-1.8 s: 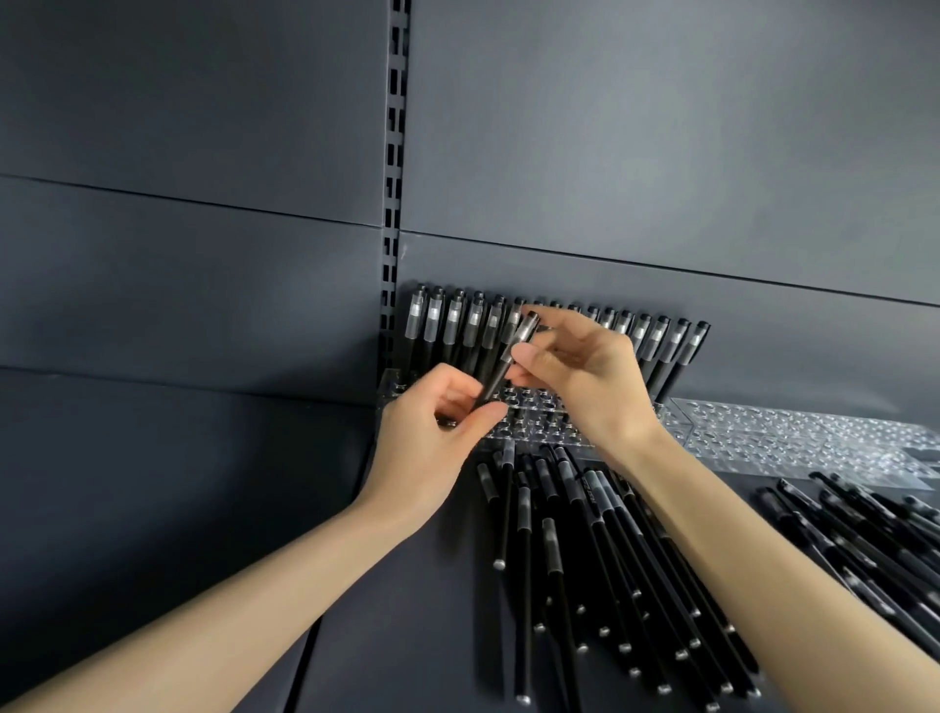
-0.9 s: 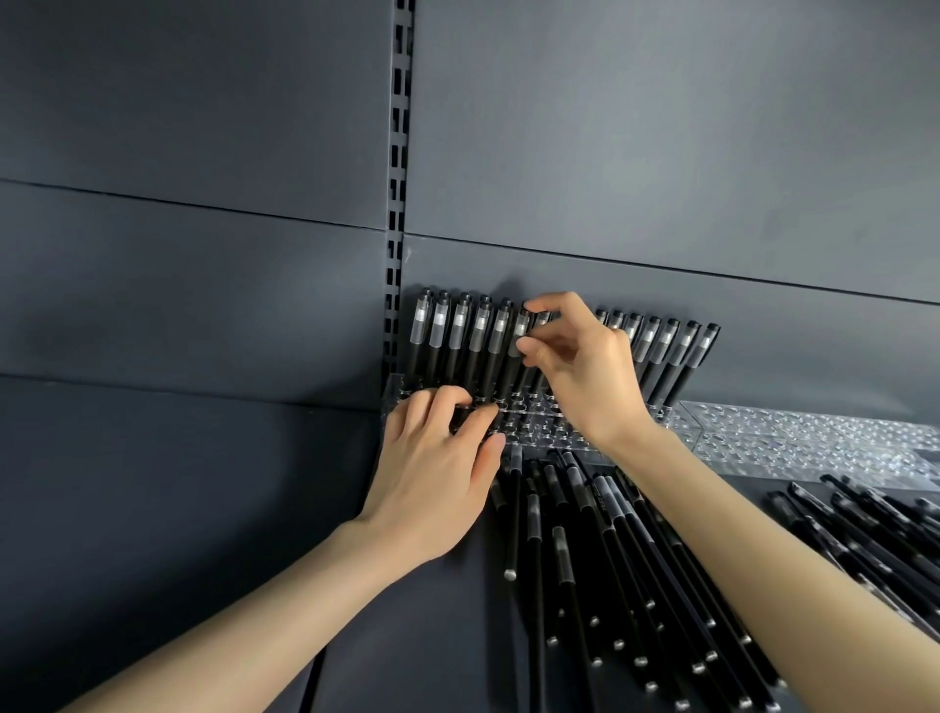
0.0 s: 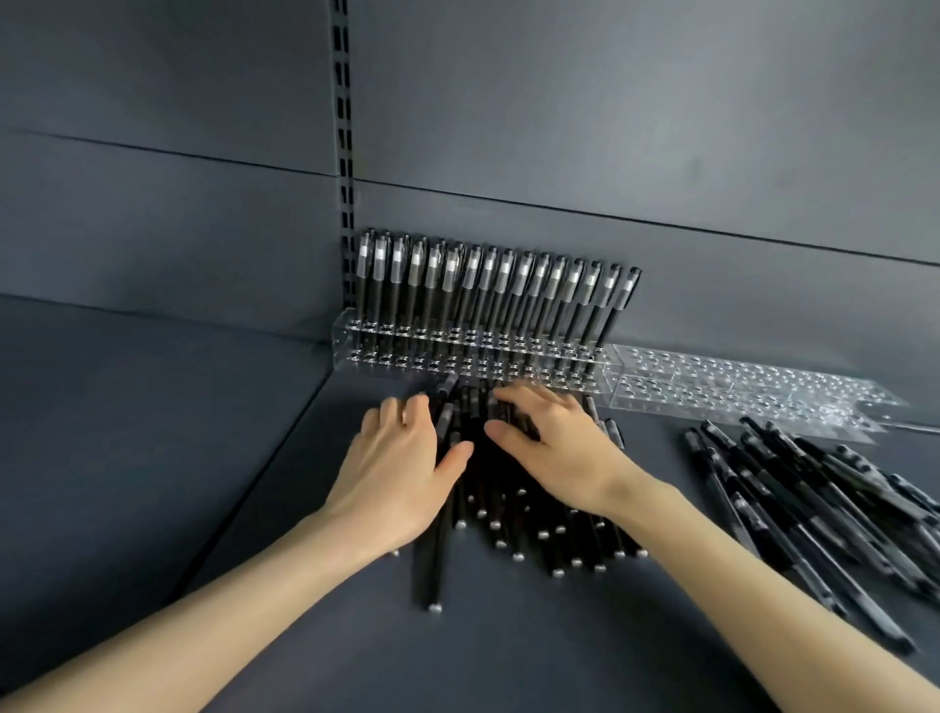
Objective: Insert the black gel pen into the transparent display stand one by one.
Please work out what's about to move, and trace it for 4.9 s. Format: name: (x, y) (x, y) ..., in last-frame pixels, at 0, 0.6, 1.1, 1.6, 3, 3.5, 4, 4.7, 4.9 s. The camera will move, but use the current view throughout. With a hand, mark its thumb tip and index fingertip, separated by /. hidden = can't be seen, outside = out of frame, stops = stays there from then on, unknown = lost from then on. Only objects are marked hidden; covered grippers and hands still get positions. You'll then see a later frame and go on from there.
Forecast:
black gel pen: hidden (411, 492) (485, 318) (502, 257) (463, 300) stops
black gel pen: hidden (386, 460) (406, 370) (397, 314) (410, 308) (456, 320) (498, 263) (482, 294) (477, 308)
left hand: (469, 431)/(427, 394) (434, 412)/(396, 452) (452, 338)/(458, 370) (422, 296)/(409, 326) (419, 313)/(420, 340) (450, 334)/(463, 346) (451, 363)/(452, 328) stops
right hand: (485, 419)/(488, 383) (487, 426)/(490, 380) (498, 292)/(497, 300) (501, 231)/(526, 194) (475, 281)/(473, 246) (462, 288)/(473, 272) (510, 231)/(527, 203) (485, 265)/(491, 235) (480, 278)/(483, 246)

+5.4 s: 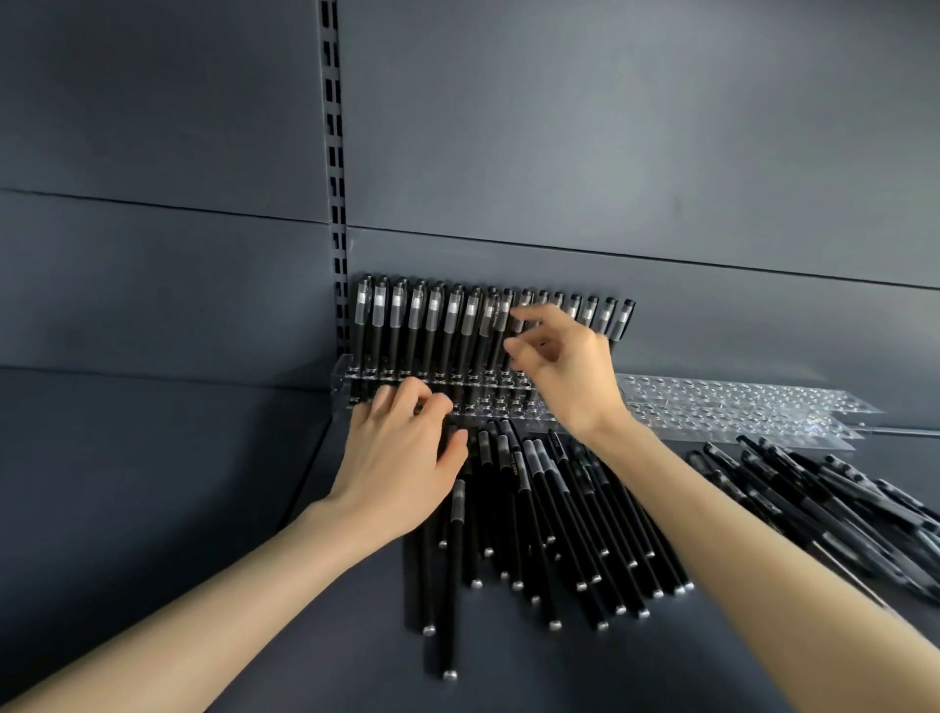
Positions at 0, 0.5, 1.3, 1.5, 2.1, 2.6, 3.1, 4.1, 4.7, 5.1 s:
black gel pen: hidden (433, 548) (481, 507) (494, 408) (527, 309) (503, 334) (498, 348) stops
black gel pen: hidden (432, 542) (495, 531) (478, 477) (445, 355) (443, 351) (458, 360) (528, 316) (516, 346) (519, 348)
left hand: (466, 422)/(452, 399) (476, 496)/(426, 471) (515, 446)/(529, 466) (504, 417)/(519, 414) (455, 352)/(465, 335) (455, 351)/(466, 352) (463, 361)/(472, 378) (491, 409)/(480, 380) (491, 410)/(483, 376) (503, 447)/(456, 423)
right hand: (511, 337)/(509, 312) (497, 484)/(490, 431) (516, 422)/(514, 408) (520, 376)/(520, 345) (545, 275)/(557, 245) (510, 307)/(521, 280) (525, 313)/(527, 295) (533, 291)/(547, 261) (524, 330)/(525, 292) (518, 405)/(517, 394)

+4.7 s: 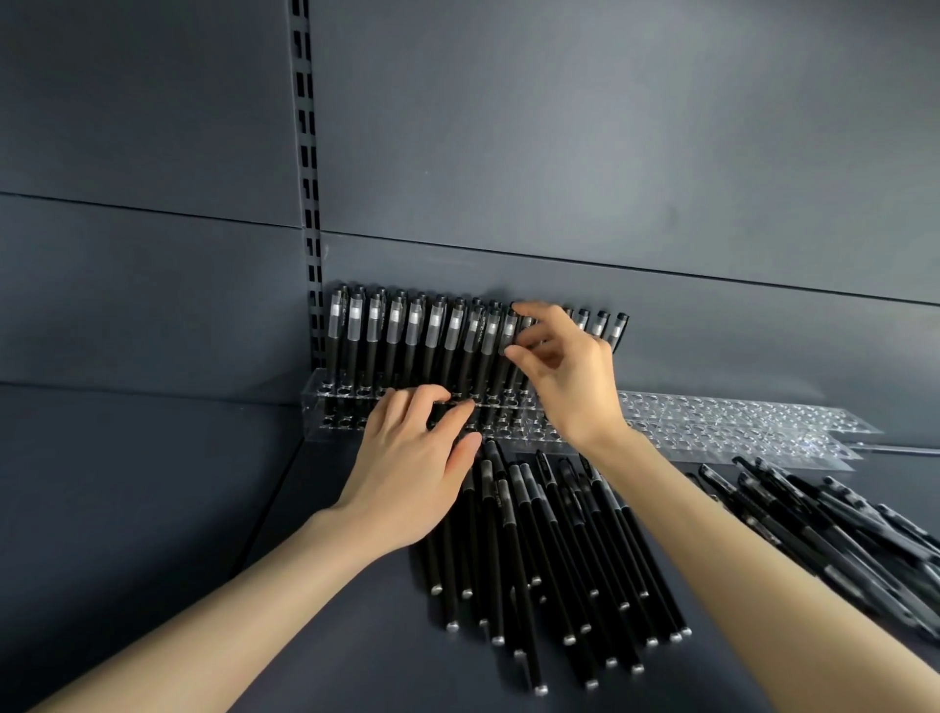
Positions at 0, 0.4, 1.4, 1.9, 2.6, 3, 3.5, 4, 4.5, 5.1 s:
black gel pen: hidden hidden (422, 528) (495, 452) (551, 330) (519, 358) (518, 364) stops
black gel pen: hidden hidden (408, 521) (476, 444) (471, 386) (464, 380) (513, 387) (572, 321) (534, 366) (536, 375)
left hand: (474, 432)/(467, 393) (486, 476)/(437, 445) (445, 505)/(424, 491) (500, 440)/(497, 429) (472, 389)/(482, 383) (464, 384)/(475, 375) (514, 410)/(519, 394) (511, 430)/(500, 388) (510, 436)/(497, 389) (533, 466)/(505, 433)
right hand: (510, 345)/(512, 304) (503, 427)/(503, 414) (484, 481)/(480, 441) (516, 404)/(533, 395) (562, 298)/(583, 268) (530, 335)/(529, 306) (520, 354)/(529, 323) (590, 286)/(613, 255) (546, 336)/(544, 311) (566, 385)/(558, 372)

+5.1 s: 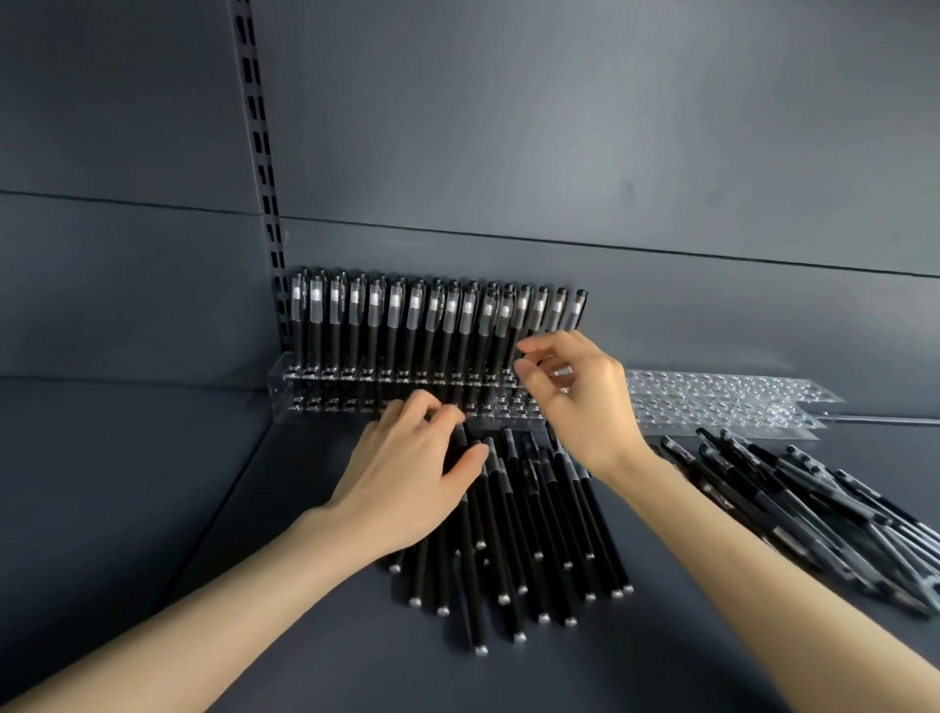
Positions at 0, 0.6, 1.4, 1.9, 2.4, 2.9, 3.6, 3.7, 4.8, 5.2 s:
black gel pen: hidden (466, 549) (529, 450) (589, 313) (535, 323) (535, 345) stops
black gel pen: hidden (412, 511) (461, 423) (464, 355) (456, 353) (476, 356) (564, 307) (559, 312) (533, 335) (532, 345)
left hand: (487, 438)/(466, 408) (472, 484)/(417, 463) (486, 413)/(499, 418) (483, 346)/(490, 369) (464, 351)/(467, 372) (482, 358)/(497, 373) (504, 407)/(495, 363) stops
right hand: (522, 360)/(515, 347) (494, 491)/(486, 438) (507, 385)/(503, 366) (575, 271)/(599, 239) (525, 296)/(533, 268) (536, 311)/(540, 290) (578, 272)/(594, 240) (567, 280)/(582, 249) (553, 306)/(541, 279) (552, 316)/(540, 291)

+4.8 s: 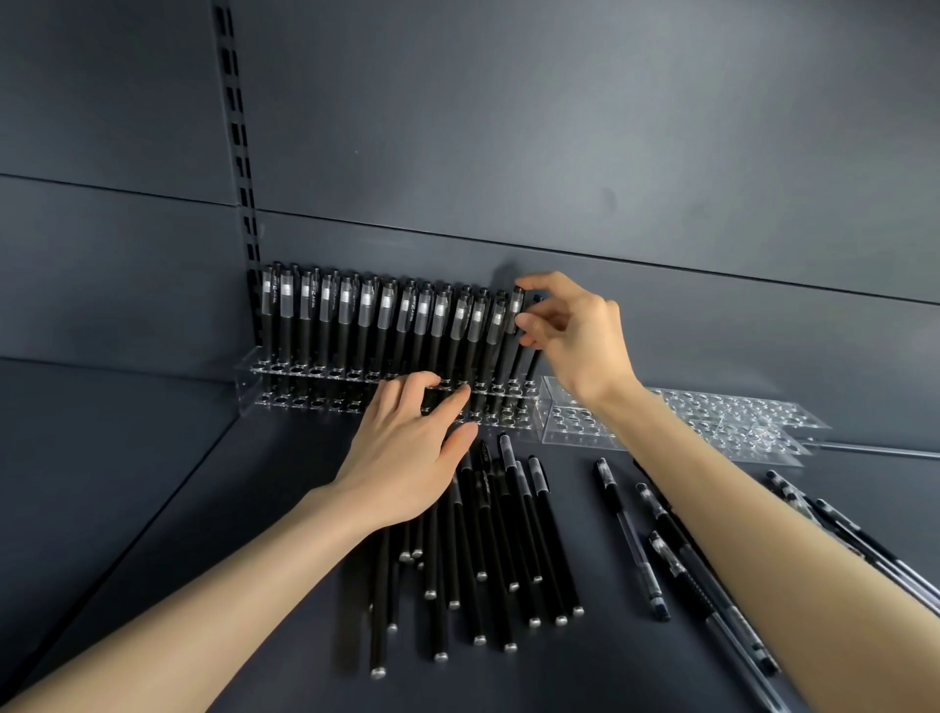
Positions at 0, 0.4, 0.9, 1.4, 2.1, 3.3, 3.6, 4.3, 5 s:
black gel pen: hidden hidden hidden hidden hidden (518, 373) (529, 356) (554, 315) (525, 353)
black gel pen: hidden hidden hidden hidden hidden (497, 364) (465, 352) (470, 355) (461, 354)
black gel pen: hidden hidden hidden hidden hidden (443, 454) (415, 445) (418, 445) (408, 443)
left hand: (472, 418)/(466, 374) (472, 418)/(464, 372) (470, 415)/(462, 381) (444, 499)/(387, 446) (376, 488)/(346, 501) (512, 368)/(518, 395) (478, 363)/(485, 380) (474, 358)/(490, 357) (463, 355)/(482, 369)
right hand: (526, 314)/(516, 286) (526, 324)/(515, 298) (529, 330)/(524, 301) (444, 463)/(450, 425) (429, 474)/(443, 433) (517, 333)/(523, 333) (535, 320)/(566, 283) (560, 288)/(590, 251) (538, 329)/(536, 301)

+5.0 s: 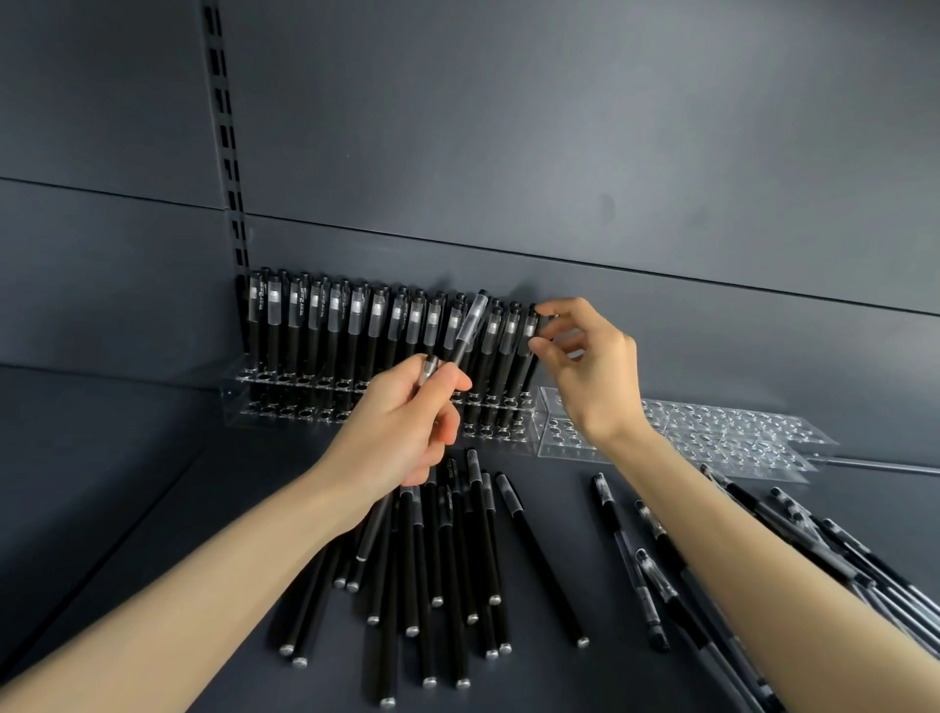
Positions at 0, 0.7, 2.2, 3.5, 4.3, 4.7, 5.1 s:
black gel pen: (452, 365) (518, 355) (537, 368) hidden hidden hidden hidden
black gel pen: (395, 457) (407, 442) (452, 375) (231, 301) (248, 338) stops
left hand: (453, 366)/(474, 381) (470, 361)/(470, 394) (464, 361)/(485, 370) (235, 378)/(233, 365) (235, 374)/(237, 360) (226, 408)/(207, 416) (366, 527)/(335, 492)
right hand: (534, 339)/(532, 310) (542, 312)/(575, 279) (545, 320)/(554, 308) (236, 265)/(238, 231) (268, 313)/(250, 273) (294, 346)/(285, 330) (396, 494)/(396, 474)

